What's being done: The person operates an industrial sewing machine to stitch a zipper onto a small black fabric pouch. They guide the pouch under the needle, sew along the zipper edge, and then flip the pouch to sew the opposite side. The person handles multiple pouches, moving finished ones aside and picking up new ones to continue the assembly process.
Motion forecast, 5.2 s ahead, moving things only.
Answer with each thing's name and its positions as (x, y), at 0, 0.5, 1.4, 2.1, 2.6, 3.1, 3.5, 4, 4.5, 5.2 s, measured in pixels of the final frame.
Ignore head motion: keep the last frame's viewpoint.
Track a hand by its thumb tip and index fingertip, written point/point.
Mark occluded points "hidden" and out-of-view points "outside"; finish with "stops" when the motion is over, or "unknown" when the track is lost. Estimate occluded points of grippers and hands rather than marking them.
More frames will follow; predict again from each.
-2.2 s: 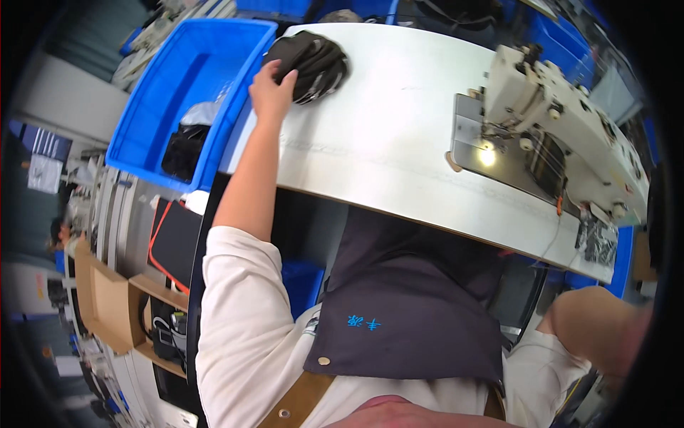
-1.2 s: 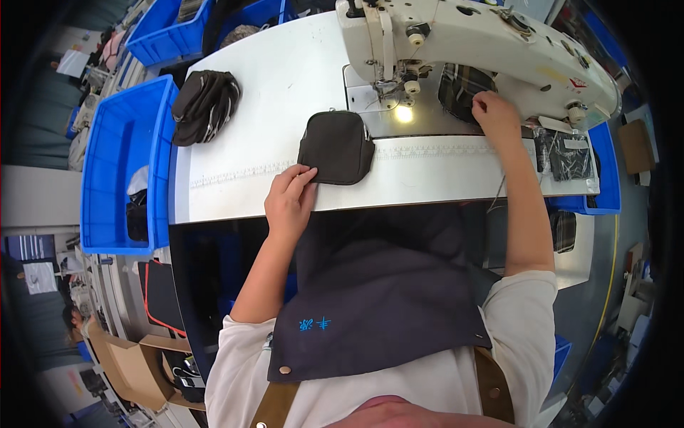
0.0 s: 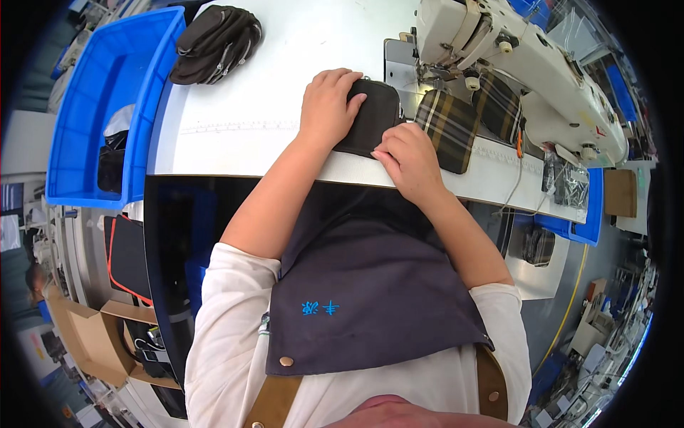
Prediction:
black zippered pouch piece: (367, 118) (359, 119) (300, 95) (340, 141) (357, 180) (357, 190) (356, 200) (365, 198) (351, 205) (361, 149)
plaid fabric panel: (446, 131) (446, 131) (446, 131) (465, 124) (387, 121) stops
left hand: (361, 94)/(358, 74) (350, 94)/(346, 74) (320, 68)/(312, 49) (332, 99)/(316, 104) (327, 159)/(304, 158) (319, 157)/(339, 165) (348, 176)/(350, 181) (325, 181)/(336, 189) (324, 167)/(339, 178) (372, 110)/(371, 118)
right hand: (376, 156)/(382, 149) (465, 206)/(461, 213) (479, 180)/(472, 173) (459, 174)/(462, 160) (381, 160)/(371, 147) (381, 166)/(375, 154) (365, 173)/(368, 181) (404, 150)/(392, 159) (372, 210)/(370, 208) (407, 146)/(404, 121)

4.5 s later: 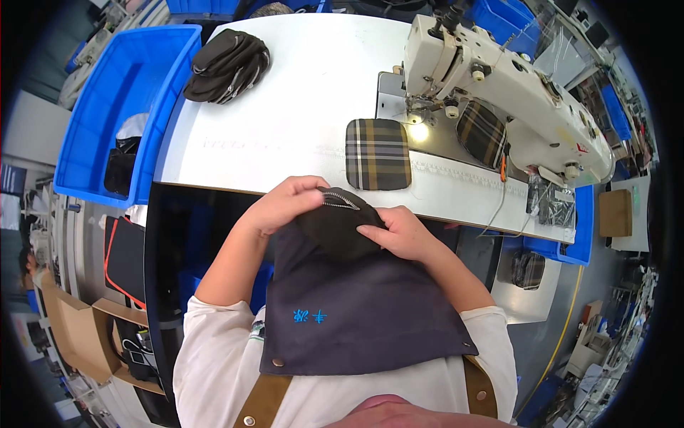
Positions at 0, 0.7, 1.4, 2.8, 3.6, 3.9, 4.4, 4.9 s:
black zippered pouch piece: (340, 224) (350, 172) (355, 153) (363, 153) stops
plaid fabric panel: (377, 154) (377, 150) (393, 140) (397, 143) hidden hidden hidden hidden
left hand: (316, 187)/(329, 198) (361, 137)/(361, 144) (382, 127)/(387, 126) (380, 127)/(376, 117) (384, 127)/(382, 121) (382, 128)/(381, 123) (378, 127)/(371, 119) (384, 126)/(381, 112)
right hand: (359, 230)/(358, 228) (395, 172)/(392, 149) (395, 175)/(393, 168) (395, 182)/(392, 165) (394, 188)/(388, 171) stops

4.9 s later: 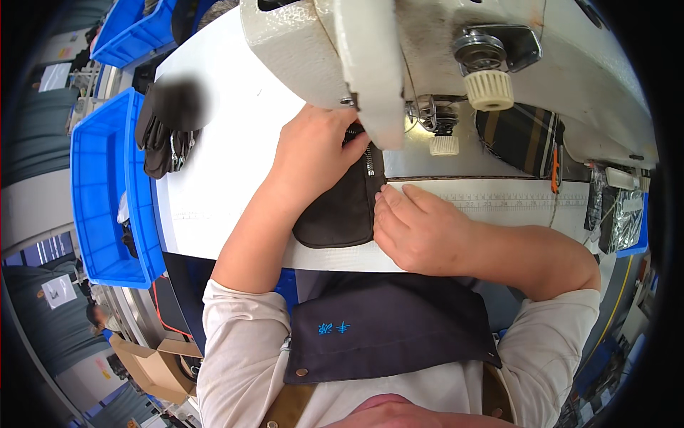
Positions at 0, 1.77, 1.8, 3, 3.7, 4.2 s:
black zippered pouch piece: (340, 193) (340, 120) (340, 118) (339, 103) (340, 105) (333, 96)
left hand: (365, 136)/(354, 116) (367, 166)/(375, 139) (366, 164)/(374, 139) (363, 152)/(375, 126) (379, 150)/(384, 132) (378, 140)/(381, 123)
right hand: (393, 234)/(385, 213) (396, 186)/(405, 164) (396, 186)/(402, 162) (398, 184)/(394, 150) (393, 186)/(392, 156) (393, 175)/(390, 143)

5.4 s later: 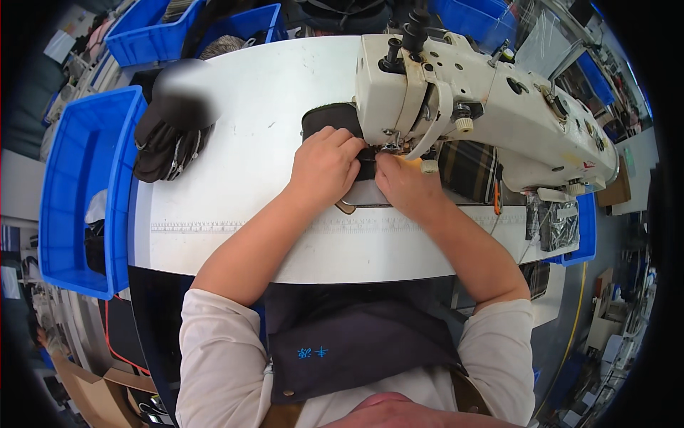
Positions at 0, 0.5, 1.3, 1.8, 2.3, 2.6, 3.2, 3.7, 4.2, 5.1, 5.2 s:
black zippered pouch piece: (340, 137) (335, 134) (333, 140) (334, 140) (333, 147) (333, 146) (330, 141) (330, 141) (331, 139) (326, 138) (326, 138)
left hand: (354, 161)/(360, 147) (361, 167)/(361, 152) (361, 162)/(367, 154) (358, 169)/(364, 163) (357, 168)/(367, 163) (360, 175)/(365, 168) (353, 166)/(363, 157) (356, 169)/(365, 160) (358, 168)/(364, 160) (361, 161)/(363, 153) (360, 160)/(364, 153)
right hand: (383, 167)/(385, 165) (379, 170)/(383, 168) (380, 170)/(382, 169) (385, 199)/(369, 179) (382, 204)/(369, 182) (383, 205)/(368, 183) (384, 197)/(368, 172) (382, 197)/(366, 172) (382, 199)/(366, 172) (385, 194)/(372, 173) (386, 193)/(373, 173)

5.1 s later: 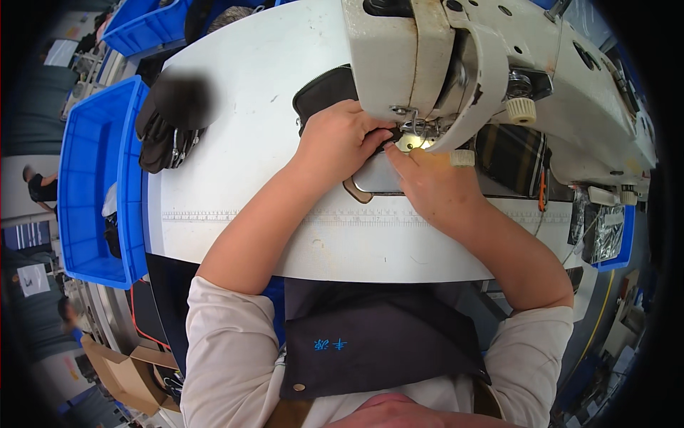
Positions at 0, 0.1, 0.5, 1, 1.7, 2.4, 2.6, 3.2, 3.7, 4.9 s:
black zippered pouch piece: (340, 109) (340, 109) (338, 120) (337, 122) (340, 145) (338, 134) (336, 137) (338, 140) (337, 150) (345, 151)
left hand: (383, 136)/(386, 126) (382, 135)/(387, 126) (379, 142)/(384, 131) (382, 139)/(384, 129) (373, 193)/(386, 148) (366, 158)/(374, 146) (372, 164)/(381, 153) (381, 154)/(391, 142) (386, 153)/(388, 140) (374, 194)/(398, 158)
right hand: (413, 175)/(397, 150) (414, 174)/(398, 150) (413, 179)/(396, 154) (412, 176)/(396, 151) (412, 185)/(400, 168) (409, 185)/(394, 166) (409, 187)/(399, 174) (409, 190)/(396, 166) (410, 184)/(403, 165) (415, 210)/(409, 202)

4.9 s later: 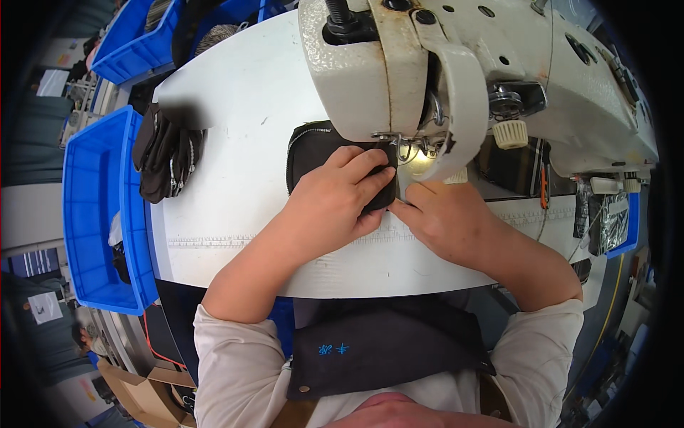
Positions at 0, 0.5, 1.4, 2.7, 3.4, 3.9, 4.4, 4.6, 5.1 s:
black zippered pouch piece: (339, 168) (338, 167) (341, 166) (337, 150) (337, 134) stops
left hand: (371, 209)/(393, 171) (365, 204)/(386, 170) (370, 203)/(392, 170) (376, 181)/(385, 158) (378, 153)/(378, 143) (380, 150)/(388, 136) (380, 150)/(388, 137) (384, 153)/(388, 140) (383, 150)/(382, 137)
right hand: (415, 221)/(408, 214) (407, 216)/(401, 208) (407, 222)/(403, 209) (411, 203)/(402, 185) (407, 164)/(406, 150) (407, 151)/(409, 149) (407, 150)/(410, 149) (408, 151)/(410, 149) (402, 151)/(406, 149)

